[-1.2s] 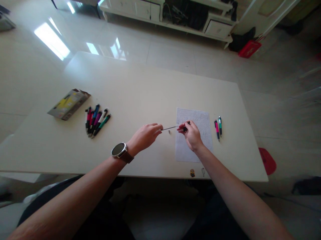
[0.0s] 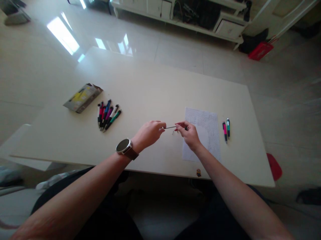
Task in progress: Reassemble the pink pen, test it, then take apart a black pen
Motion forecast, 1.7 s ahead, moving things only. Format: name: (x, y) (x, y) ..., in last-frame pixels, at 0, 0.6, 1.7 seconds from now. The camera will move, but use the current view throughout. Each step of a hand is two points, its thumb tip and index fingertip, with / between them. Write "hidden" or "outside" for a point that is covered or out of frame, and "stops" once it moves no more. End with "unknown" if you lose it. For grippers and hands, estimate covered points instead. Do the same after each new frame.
thin pen ink refill: (170, 127) (166, 128) (161, 134)
black pen barrel: (186, 128) (173, 137) (171, 121)
left hand: (164, 130)/(165, 131) (160, 127)/(161, 126) (160, 132)/(160, 132)
right hand: (177, 125)/(176, 125) (170, 136)/(167, 132) (177, 126)/(175, 127)

